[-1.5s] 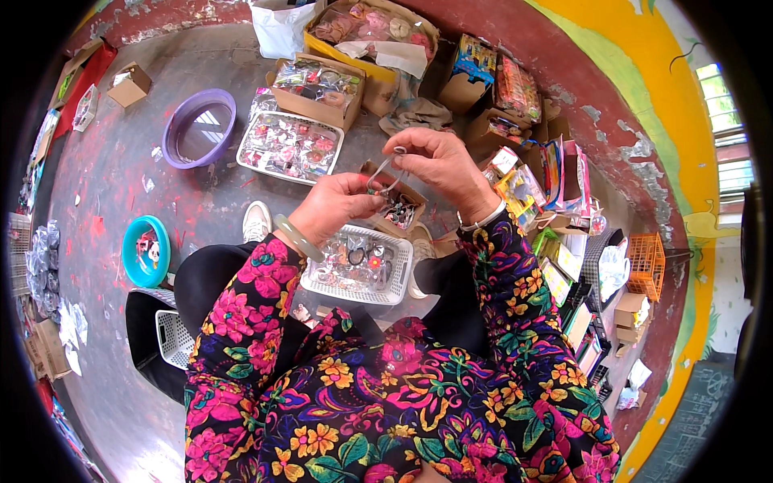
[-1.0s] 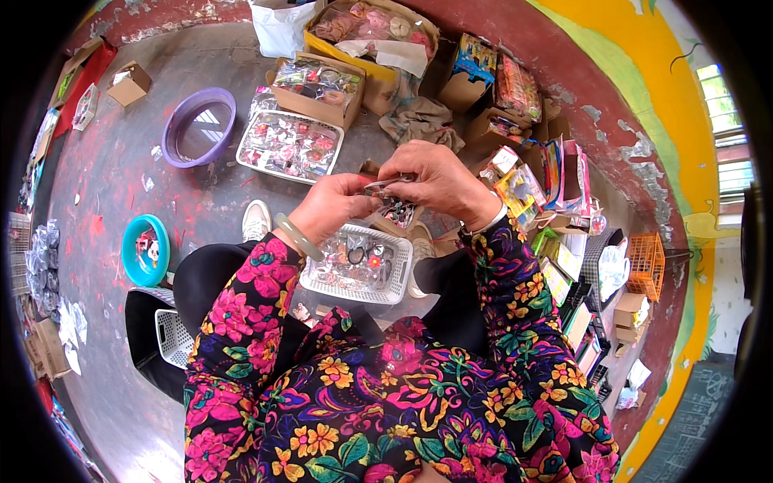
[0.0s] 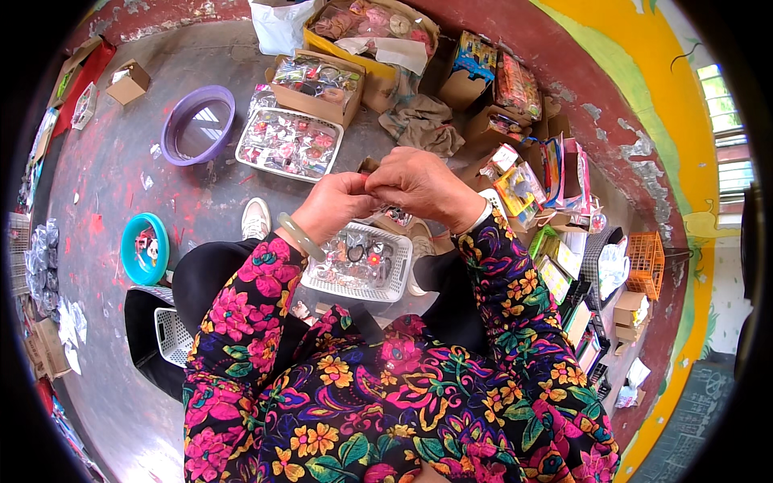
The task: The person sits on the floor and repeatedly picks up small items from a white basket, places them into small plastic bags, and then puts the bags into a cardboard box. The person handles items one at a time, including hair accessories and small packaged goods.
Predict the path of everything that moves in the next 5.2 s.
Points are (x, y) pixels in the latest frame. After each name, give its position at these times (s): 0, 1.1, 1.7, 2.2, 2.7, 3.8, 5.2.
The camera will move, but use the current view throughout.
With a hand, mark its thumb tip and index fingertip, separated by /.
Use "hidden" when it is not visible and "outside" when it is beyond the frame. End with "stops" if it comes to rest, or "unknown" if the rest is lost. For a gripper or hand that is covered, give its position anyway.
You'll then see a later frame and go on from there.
red adhesive backing strip: (365, 174) hidden (373, 168) (368, 165) (370, 165) hidden (363, 153)
left hand: (378, 200)/(384, 191) (377, 192)/(382, 178) (374, 197)/(383, 179) (373, 192)/(380, 173) (375, 191)/(379, 172) (377, 191)/(380, 175) (349, 162)/(366, 154)
right hand: (381, 193)/(376, 187) (393, 175)/(389, 170) (389, 186)/(388, 175) (384, 185)/(383, 174) (383, 182)/(380, 171) (382, 186)/(374, 177) (384, 159)/(379, 146)

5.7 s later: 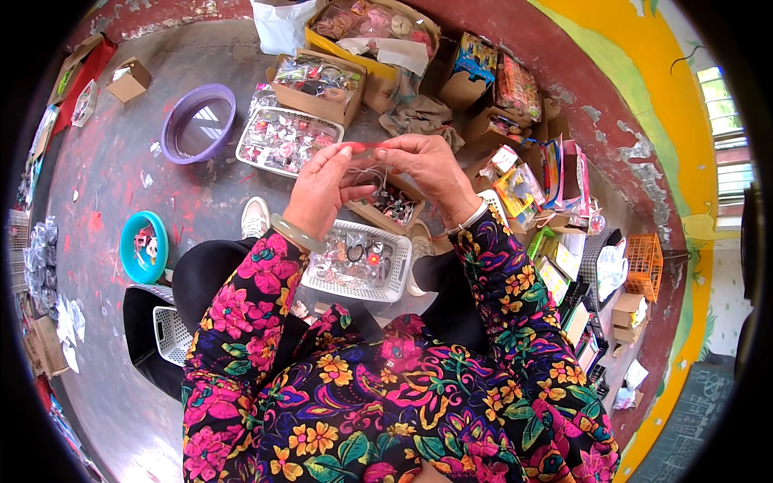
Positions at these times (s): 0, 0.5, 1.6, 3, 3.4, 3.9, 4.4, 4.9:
left hand: (350, 154)/(361, 145) (358, 162)/(361, 159) (349, 153)/(362, 148) (361, 160)/(375, 153) (350, 150)/(367, 149) (348, 149)/(367, 151) (361, 159)/(375, 153) (368, 168)/(376, 162)
right hand: (383, 152)/(379, 157) (384, 149)/(380, 153) (384, 154)/(378, 156) (376, 159)/(371, 144) (388, 143)/(384, 140) (402, 130)/(394, 138) (377, 160)/(376, 154) (374, 169)/(377, 162)

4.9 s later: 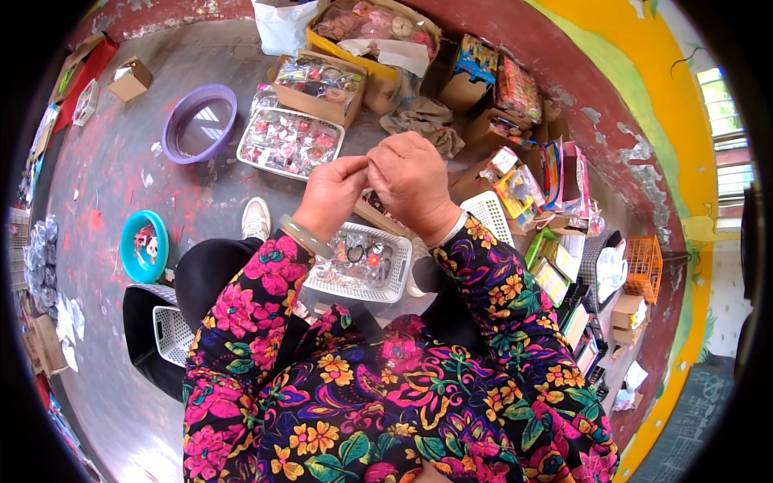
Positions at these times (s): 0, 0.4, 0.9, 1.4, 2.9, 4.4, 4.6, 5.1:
thin gray hair tie: hidden hidden (362, 178) (362, 180) (352, 181) (391, 188) stops
small clear plastic bag: (373, 175) (371, 176) (361, 177) (361, 178) (353, 181) (390, 186) stops
red adhesive backing strip: (374, 158) (378, 158) (434, 130) (461, 137) hidden hidden hidden hidden
small open brown cardboard box: hidden hidden hidden hidden (520, 327) (555, 319) stops
left hand: (369, 169)/(377, 163) (365, 162)/(375, 159) (338, 151)/(350, 145) (339, 152)/(351, 144) (345, 154)/(356, 152) (369, 159)/(376, 152) stops
right hand: (376, 170)/(379, 163) (389, 146)/(389, 144) (448, 116)/(443, 116) (468, 134)/(461, 129) (502, 340)/(499, 336) (408, 157)/(401, 155) stops

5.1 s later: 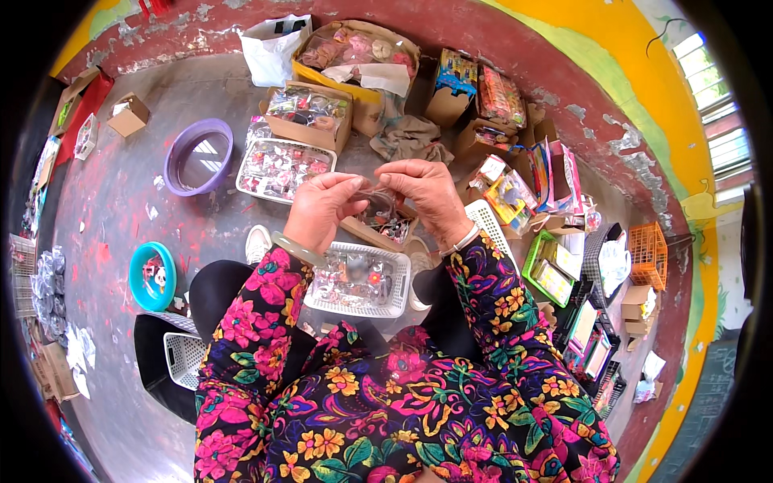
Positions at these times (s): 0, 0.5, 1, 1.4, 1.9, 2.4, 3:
right hand: (386, 178)/(381, 173) (396, 181)/(383, 180) (398, 186)/(384, 188) (400, 173)/(387, 168) (375, 188)/(376, 190) (385, 182)/(387, 187) (391, 169)/(389, 178)

